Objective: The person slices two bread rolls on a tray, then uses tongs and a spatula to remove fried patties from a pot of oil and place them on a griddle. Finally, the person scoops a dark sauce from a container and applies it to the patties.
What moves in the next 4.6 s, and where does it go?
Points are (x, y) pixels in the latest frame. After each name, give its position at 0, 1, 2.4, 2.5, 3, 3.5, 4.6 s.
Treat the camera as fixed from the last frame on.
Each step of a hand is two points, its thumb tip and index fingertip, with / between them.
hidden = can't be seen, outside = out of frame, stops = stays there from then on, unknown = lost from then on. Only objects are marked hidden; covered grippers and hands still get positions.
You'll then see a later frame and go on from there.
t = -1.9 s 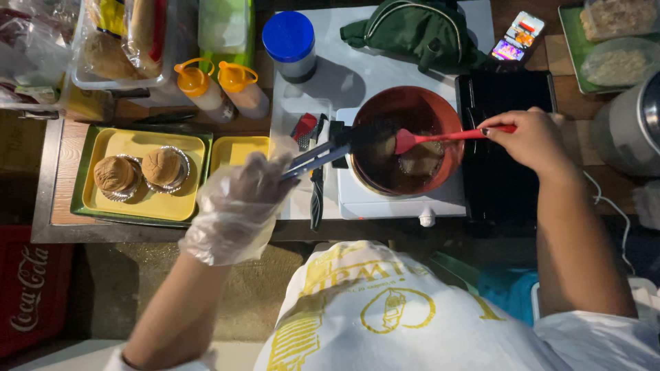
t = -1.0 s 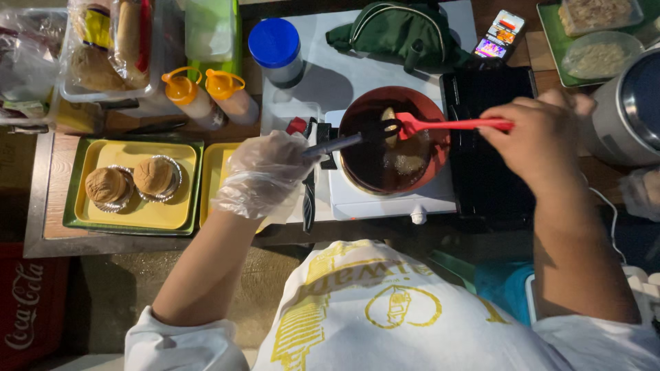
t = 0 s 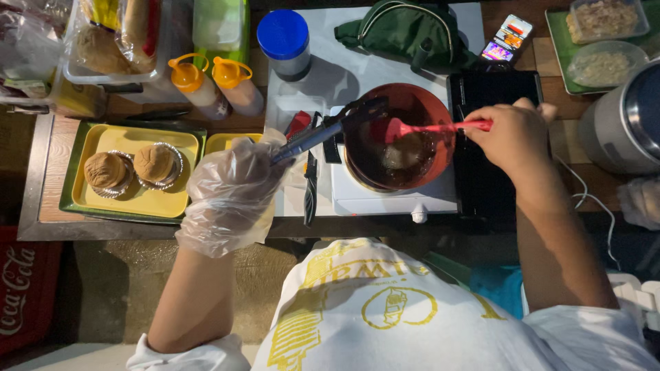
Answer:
black-tipped metal tongs: (322, 133) (319, 141) (302, 143) (302, 145) (317, 153) (348, 148) (339, 176)
red silicone spatula: (433, 128) (448, 131) (423, 147) (431, 149) (470, 145) (481, 162) (432, 179)
round fried patty: (403, 154) (393, 168) (399, 169) stops
left hand: (284, 164)/(267, 162) (290, 170)/(280, 151) (277, 172)/(266, 146) (275, 177)/(264, 154) (297, 179)/(284, 155) (321, 149)/(317, 150) (300, 213)/(291, 206)
right hand: (464, 130)/(470, 125) (481, 116)/(480, 108) (449, 147)/(455, 137) (462, 148)/(468, 139) (505, 157)/(516, 156) (519, 180)/(530, 176) (442, 234)/(453, 219)

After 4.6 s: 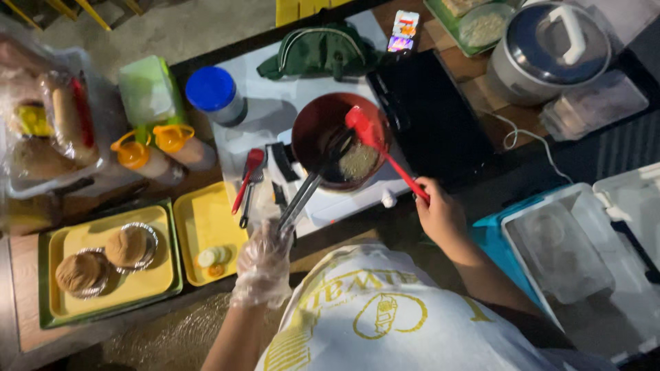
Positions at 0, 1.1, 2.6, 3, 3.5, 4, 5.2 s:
black-tipped metal tongs: (309, 185) (281, 159) (269, 146) (281, 138) (266, 140) (271, 137) (275, 137)
red silicone spatula: (388, 156) (352, 153) (481, 81) (474, 80) (483, 127) (495, 117) (447, 116)
left hand: (288, 232)/(277, 230) (289, 236)/(296, 230) (297, 222)/(298, 213) (309, 218)/(307, 204) (292, 224)/(289, 216) (295, 219)/(293, 206) (271, 227)/(274, 215)
right hand: (417, 198)/(419, 181) (388, 159)/(380, 154) (518, 112)/(517, 98) (514, 113)/(513, 101) (524, 139)/(512, 134) (535, 132)/(526, 130) (469, 142)/(466, 129)

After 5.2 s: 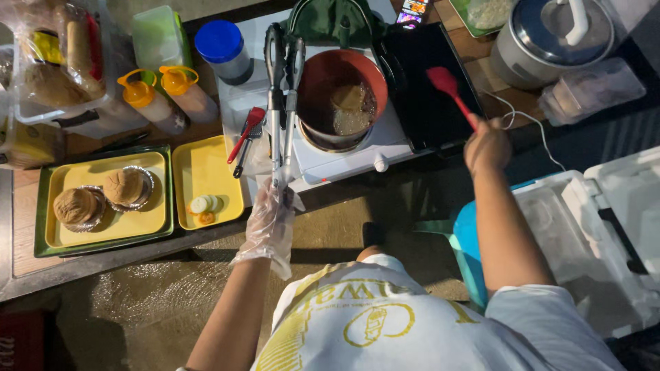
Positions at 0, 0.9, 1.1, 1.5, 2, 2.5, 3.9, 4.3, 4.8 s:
black-tipped metal tongs: (283, 101) (244, 92) (250, 92) (255, 93) (269, 76) (253, 93) (264, 103) stops
red silicone spatula: (457, 100) (594, 148) outside outside outside (568, 195) (378, 104) (393, 114) (383, 90)
white cooler lid: (631, 211) (631, 211) outside outside (619, 268) (529, 185) (529, 185) (529, 185) hidden
left hand: (271, 189)/(275, 179) (273, 131)/(271, 126) (270, 120)/(266, 114) (276, 120)/(269, 110) (281, 126)/(274, 111) (273, 144)/(269, 124) (284, 185)/(269, 167) stops
right hand: (476, 128)/(475, 115) (554, 195)/(552, 193) outside outside outside (532, 240)/(528, 248) (406, 112)/(399, 107) (432, 94)/(417, 93) (424, 73)/(413, 74)

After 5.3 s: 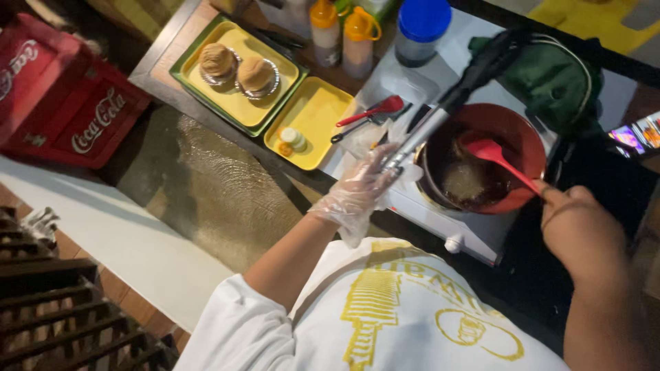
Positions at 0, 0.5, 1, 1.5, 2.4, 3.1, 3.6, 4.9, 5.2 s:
black-tipped metal tongs: (445, 105) (435, 110) (429, 92) (430, 92) (435, 148) (438, 145) (430, 165) (414, 140) (412, 142)
red silicone spatula: (505, 165) (500, 193) (515, 198) (497, 170) (488, 174) (544, 192) (535, 184) (495, 186) (498, 176)
round fried patty: (469, 147) (469, 147) (469, 147) (469, 147) (473, 149) (498, 145) (516, 150) stops
left hand: (395, 176)/(395, 151) (386, 169)/(388, 141) (381, 167)/(379, 141) (379, 166)/(378, 140) (394, 172)/(388, 155) (404, 162)/(397, 149) (401, 150)/(394, 159) (389, 160)/(388, 133) (386, 163)/(384, 139)
right hand: (550, 203)/(539, 191) (555, 223)/(542, 209) (570, 225)/(554, 214) (534, 203)/(523, 195) (526, 207)/(513, 198) (594, 216)/(589, 208) (593, 192)/(588, 190) (550, 218)/(540, 203) (532, 211)/(522, 201)

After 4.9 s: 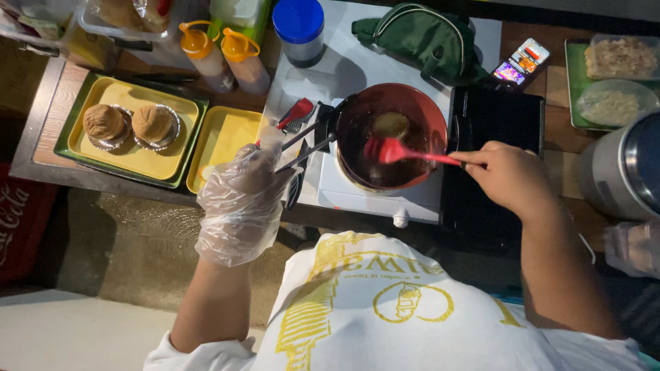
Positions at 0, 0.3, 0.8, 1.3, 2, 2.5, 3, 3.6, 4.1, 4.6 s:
black-tipped metal tongs: (307, 141) (309, 143) (311, 141) (311, 142) (312, 144) (313, 142) (314, 140) (320, 141) (325, 139) (337, 138)
red silicone spatula: (412, 154) (413, 143) (409, 143) (397, 145) (419, 149) (402, 144) (402, 144) (421, 146) (443, 141) (412, 143)
left hand: (292, 168)/(279, 144) (294, 171)/(281, 149) (296, 169)/(283, 149) (296, 166)/(284, 137) (299, 170)/(286, 144) (297, 171)/(287, 145) (295, 169)/(283, 149) (300, 165)/(289, 143) (299, 169)/(288, 135) (309, 139)/(307, 139)
right hand: (466, 167)/(454, 156) (450, 165)/(441, 159) (448, 166)/(438, 161) (432, 172)/(424, 163) (456, 174)/(443, 164) (437, 174)/(429, 164) (439, 172)/(430, 165) (455, 172)/(445, 165) (479, 162)/(476, 158) (440, 161)/(436, 151)

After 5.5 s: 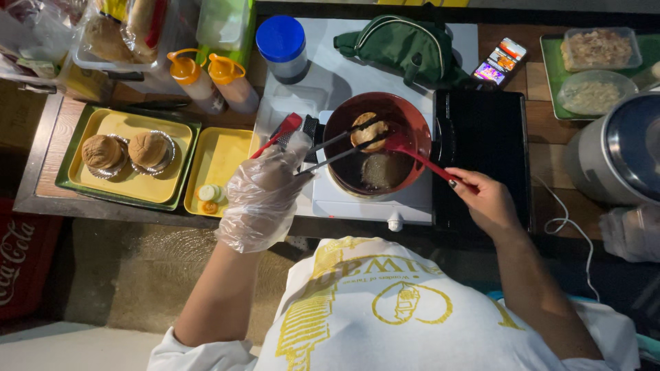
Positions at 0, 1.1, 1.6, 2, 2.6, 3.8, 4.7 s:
black-tipped metal tongs: (335, 148) (304, 134) (309, 148) (328, 131) (331, 152) (343, 176) (322, 141)
red silicone spatula: (425, 162) (403, 160) (437, 124) (407, 139) (414, 140) (429, 112) (413, 142)
left hand: (307, 174)/(306, 150) (280, 168)/(267, 139) (285, 180)/(277, 167) (300, 159)/(291, 119) (301, 154)/(298, 160) (319, 192)/(313, 175) (291, 174)/(286, 145)
right hand: (452, 185)/(449, 171) (435, 168)/(432, 162) (473, 130)/(470, 123) (442, 137)/(440, 127) (445, 146)/(442, 138) (469, 80)/(463, 79) (468, 119)/(460, 116)

